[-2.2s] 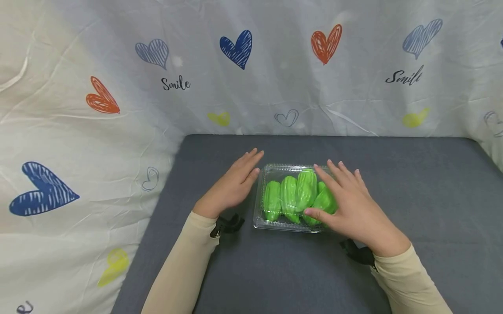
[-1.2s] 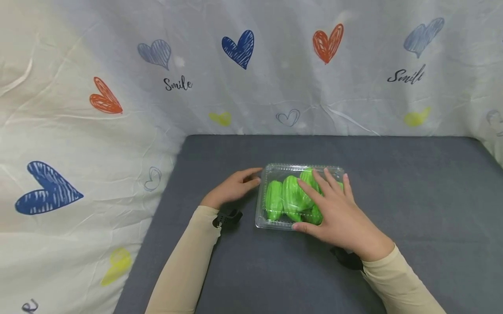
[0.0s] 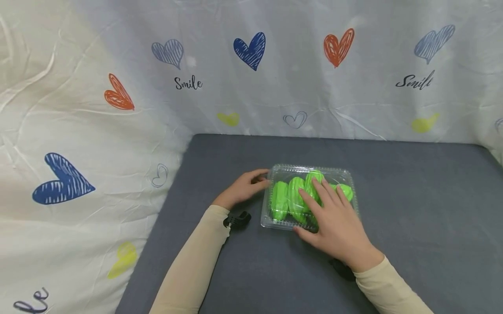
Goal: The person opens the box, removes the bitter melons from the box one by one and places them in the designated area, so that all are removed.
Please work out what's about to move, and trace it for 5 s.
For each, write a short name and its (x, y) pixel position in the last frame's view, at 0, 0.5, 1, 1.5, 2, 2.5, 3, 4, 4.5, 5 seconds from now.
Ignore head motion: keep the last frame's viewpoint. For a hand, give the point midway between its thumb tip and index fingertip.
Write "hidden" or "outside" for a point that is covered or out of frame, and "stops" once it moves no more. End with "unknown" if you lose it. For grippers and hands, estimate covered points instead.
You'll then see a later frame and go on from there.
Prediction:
right hand: (297, 210) (308, 211) (322, 210) (333, 211) (341, 212) (340, 213) (341, 213) (346, 214) (351, 210) (357, 206)

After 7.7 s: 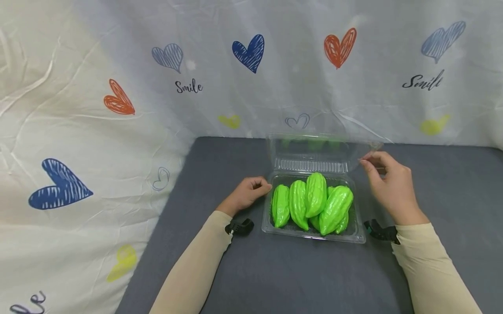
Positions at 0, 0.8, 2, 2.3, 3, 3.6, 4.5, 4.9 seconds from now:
right hand: (361, 161) (353, 162) (350, 159) (349, 161) (348, 164) (357, 160) (345, 180) (342, 190)

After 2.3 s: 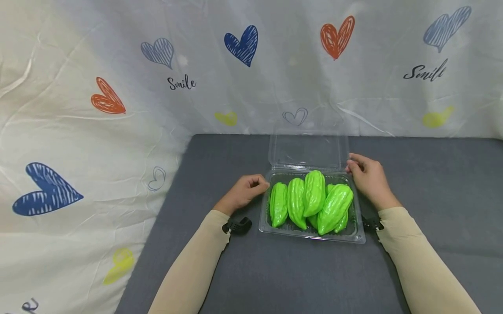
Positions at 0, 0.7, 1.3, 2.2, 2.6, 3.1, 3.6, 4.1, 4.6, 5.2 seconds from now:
green bitter melon: (335, 208) (335, 208) (335, 208) (335, 208) (335, 208) (335, 208) (334, 207) (338, 202) (348, 190) (365, 175)
right hand: (348, 157) (347, 159) (356, 156) (343, 177) (341, 187) (339, 191) (337, 191) (341, 185) (348, 173) (368, 154)

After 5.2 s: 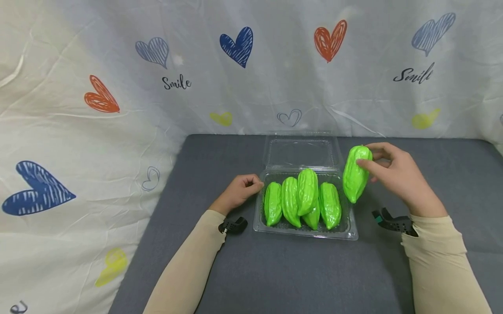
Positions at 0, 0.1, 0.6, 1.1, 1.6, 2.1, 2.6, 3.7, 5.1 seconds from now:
green bitter melon: (357, 174) (359, 171) (363, 164) (359, 166) (355, 169) (354, 172) stops
right hand: (360, 153) (362, 152) (368, 147) (364, 149) (358, 153) (357, 156) (357, 157) (359, 159) (368, 152)

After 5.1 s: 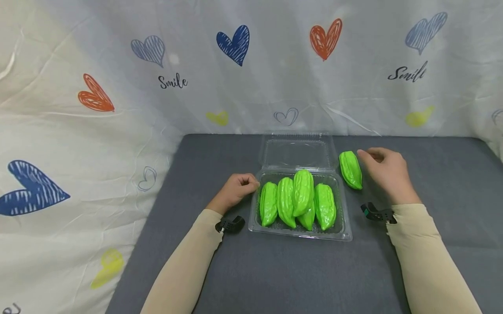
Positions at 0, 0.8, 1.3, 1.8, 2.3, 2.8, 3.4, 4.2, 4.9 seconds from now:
green bitter melon: (303, 193) (303, 193) (303, 193) (303, 193) (302, 194) (303, 194) (305, 194) (317, 182) (330, 174)
right hand: (364, 150) (340, 155) (321, 165) (308, 177) (305, 190) (306, 192) (306, 190) (319, 171) (332, 163)

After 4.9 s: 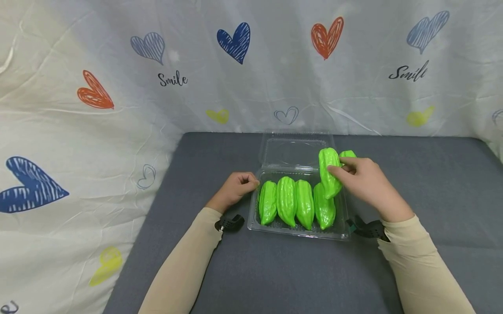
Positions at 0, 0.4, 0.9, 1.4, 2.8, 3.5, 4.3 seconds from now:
green bitter melon: (330, 173) (339, 167) (346, 164) (354, 162) (372, 158) (373, 163) (370, 169)
right hand: (332, 162) (343, 156) (350, 152) (358, 150) (378, 150) (380, 157) (376, 164)

